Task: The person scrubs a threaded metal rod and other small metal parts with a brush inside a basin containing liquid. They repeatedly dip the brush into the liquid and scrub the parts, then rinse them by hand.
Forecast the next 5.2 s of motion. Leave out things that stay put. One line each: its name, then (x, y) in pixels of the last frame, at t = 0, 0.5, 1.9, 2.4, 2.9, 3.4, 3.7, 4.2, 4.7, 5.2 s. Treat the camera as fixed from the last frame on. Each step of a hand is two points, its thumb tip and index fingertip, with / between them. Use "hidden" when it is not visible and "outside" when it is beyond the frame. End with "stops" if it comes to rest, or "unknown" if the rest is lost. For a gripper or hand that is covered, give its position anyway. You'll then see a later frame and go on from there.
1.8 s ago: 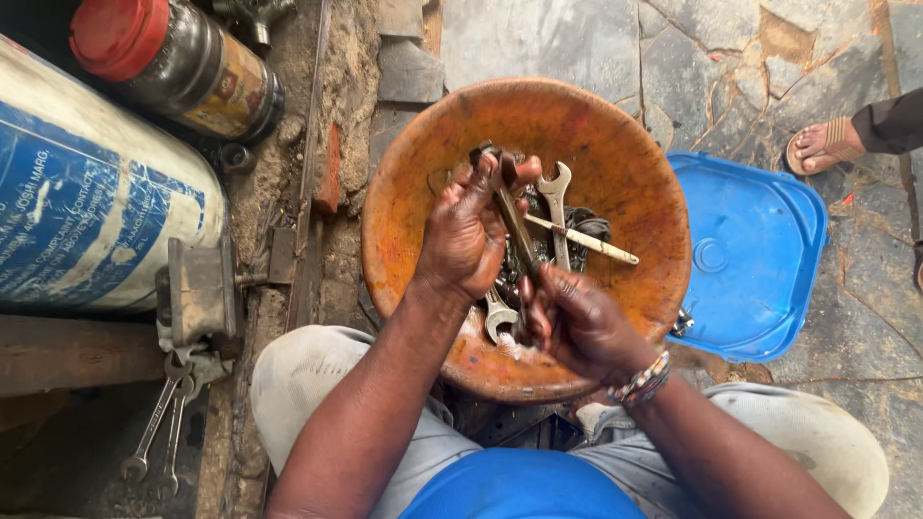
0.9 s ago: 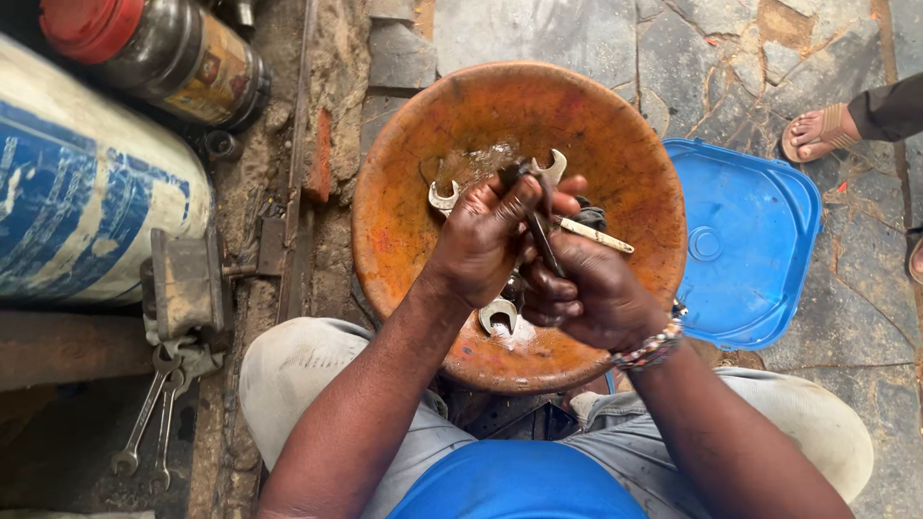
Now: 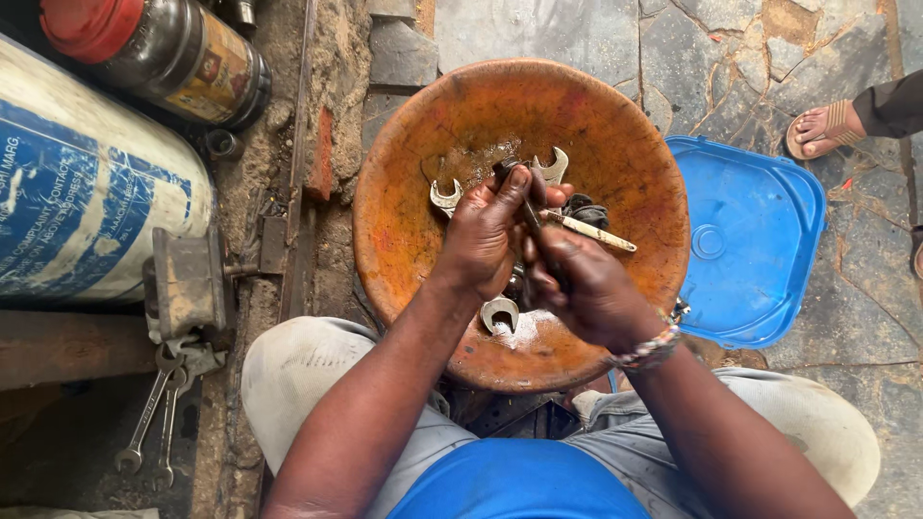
long threaded metal bolt: (532, 223) (539, 225) (522, 178) (516, 182) (522, 173) (505, 194) (521, 169) (519, 171) (516, 173) (510, 175)
left hand: (519, 178)/(542, 191) (518, 178)/(546, 193) (539, 181)/(562, 194) (509, 164)/(534, 173) (554, 189)/(579, 199) (483, 161)/(506, 166) (540, 181)/(563, 193) (526, 174)/(551, 181) (520, 167)/(548, 176) (526, 174)/(550, 183)
right hand: (539, 233)/(527, 257) (545, 236)/(531, 259) (549, 235)/(556, 222) (556, 224)/(546, 244) (567, 211)/(549, 244) (552, 237)/(526, 258) (545, 237)/(552, 229) (554, 225)/(554, 244) (552, 233)/(553, 253) (556, 236)/(548, 244)

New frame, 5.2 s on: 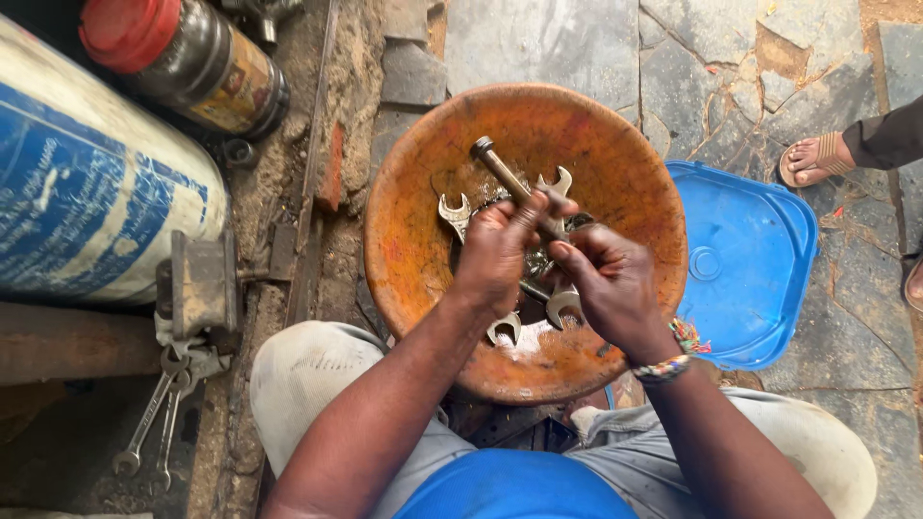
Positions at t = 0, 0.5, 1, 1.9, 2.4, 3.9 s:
long threaded metal bolt: (519, 192) (528, 206) (540, 221) (505, 252) (489, 210) (551, 232)
cream-handled brush: (577, 245) (577, 245) (577, 245) (577, 245) (542, 277) (533, 293)
left hand: (535, 191)/(557, 200) (544, 205)/(560, 221) (584, 256)/(584, 272) (493, 219)/(499, 226) (485, 192)/(490, 193) (542, 242)/(553, 247)
right hand: (562, 251)/(553, 258) (558, 263)/(572, 251) (603, 263)/(578, 264) (528, 304)/(527, 302) (571, 279)/(551, 268) (547, 189)/(542, 176)

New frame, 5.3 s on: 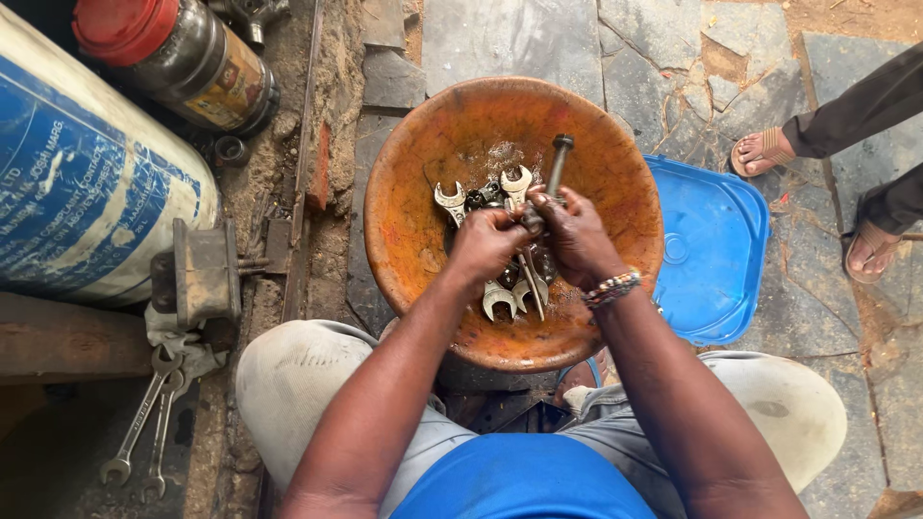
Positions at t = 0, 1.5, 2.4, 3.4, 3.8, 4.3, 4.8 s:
long threaded metal bolt: (551, 185) (480, 193) (499, 196) (493, 187) (501, 193) stops
left hand: (527, 234)/(525, 234) (472, 172)/(465, 182) (490, 180)/(486, 184) (476, 171)/(475, 173) (486, 177)/(483, 183) stops
right hand: (537, 200)/(531, 195) (550, 245)/(548, 210) (538, 220)/(534, 205) (559, 231)/(565, 208) (556, 209)/(542, 204) (561, 206)/(553, 204) (561, 208)/(551, 206)

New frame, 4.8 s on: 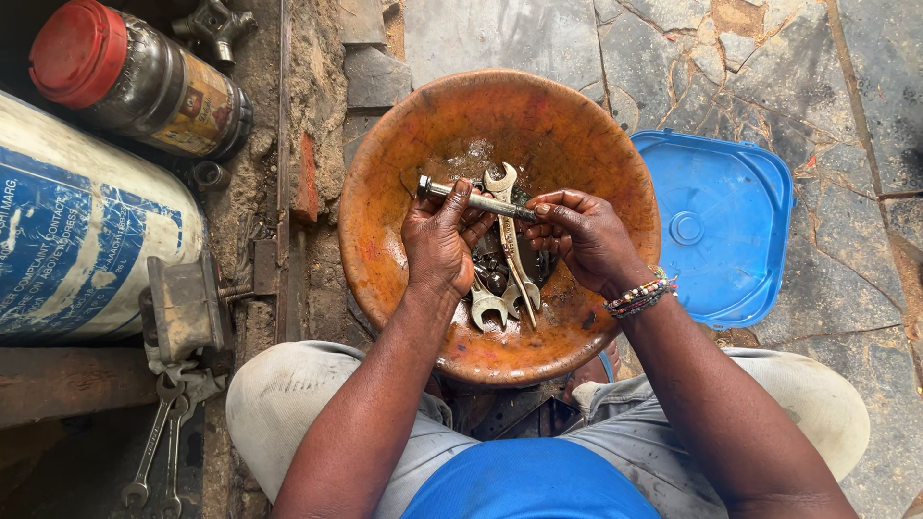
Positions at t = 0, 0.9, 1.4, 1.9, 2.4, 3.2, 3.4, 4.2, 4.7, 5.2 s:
long threaded metal bolt: (480, 202) (481, 204) (486, 205) (486, 207) (500, 212) (495, 237) (499, 243) (516, 251) (520, 254) (541, 254)
left hand: (461, 185)/(455, 191) (473, 197)/(473, 181) (482, 200)/(477, 181) (488, 200)/(477, 194) (490, 199)/(490, 192) (489, 207)/(484, 184) (496, 211)/(502, 199) (513, 223)/(505, 194) (514, 220)/(513, 201) (519, 230)/(505, 210)
right hand: (543, 208)/(533, 206) (522, 233)/(516, 229) (522, 235)/(517, 242) (520, 239)/(510, 246) (520, 244)/(517, 240) (526, 245)/(519, 216) (536, 239)/(526, 218) (535, 207)/(528, 200) (531, 212)/(531, 196) (529, 213)/(530, 209)

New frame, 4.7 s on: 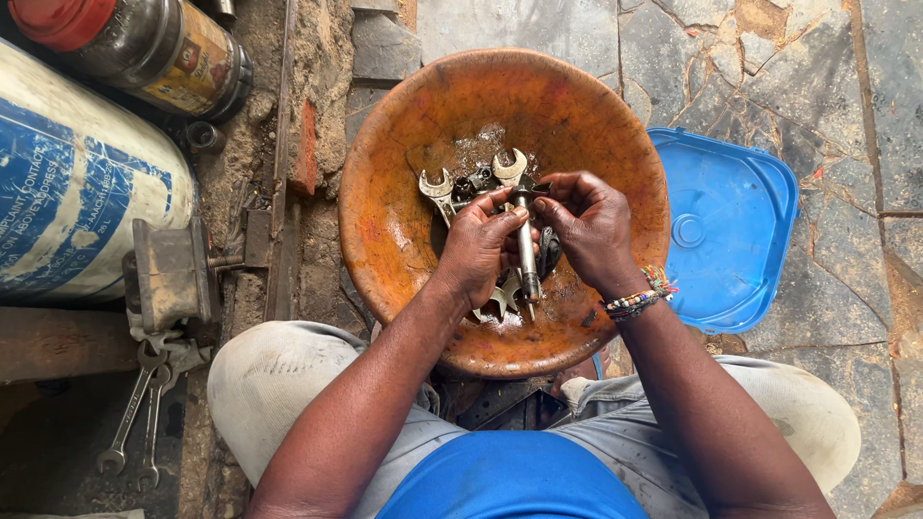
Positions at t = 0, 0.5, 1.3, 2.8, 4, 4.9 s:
long threaded metal bolt: (525, 245) (546, 247) (511, 217) (507, 198) (504, 198) (513, 206)
right hand: (540, 202)/(541, 185) (538, 203)/(539, 199) (527, 208)/(526, 209) stops

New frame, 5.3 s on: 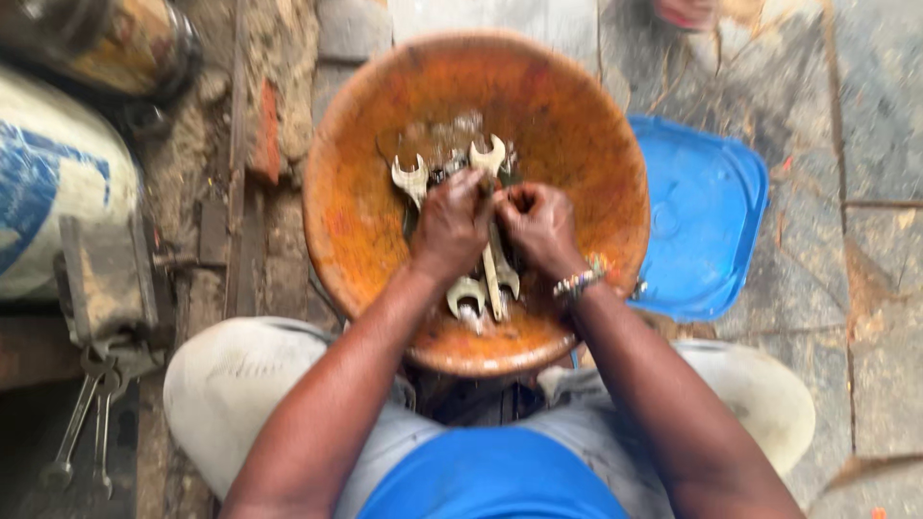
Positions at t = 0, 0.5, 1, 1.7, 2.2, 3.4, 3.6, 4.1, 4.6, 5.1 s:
long threaded metal bolt: (487, 192) (487, 198) (490, 192) (495, 201) (493, 197) (496, 207) (497, 212) stops
left hand: (498, 198)/(491, 189) (499, 205)/(498, 206) (505, 207)/(496, 206) (506, 214)/(501, 205) (501, 203)/(496, 189) (506, 220)/(506, 198) (501, 216)/(498, 213) (517, 228)/(502, 218) (518, 227)/(494, 193) (512, 220)/(503, 214)
right hand: (499, 208)/(504, 214) (499, 211)/(502, 218) (502, 208)/(507, 213) (498, 209)/(500, 210) (500, 209)/(503, 218) (502, 214)/(506, 220) (503, 222)/(505, 226) (506, 228)/(512, 232) (502, 226)/(507, 221) (503, 224)/(510, 223)

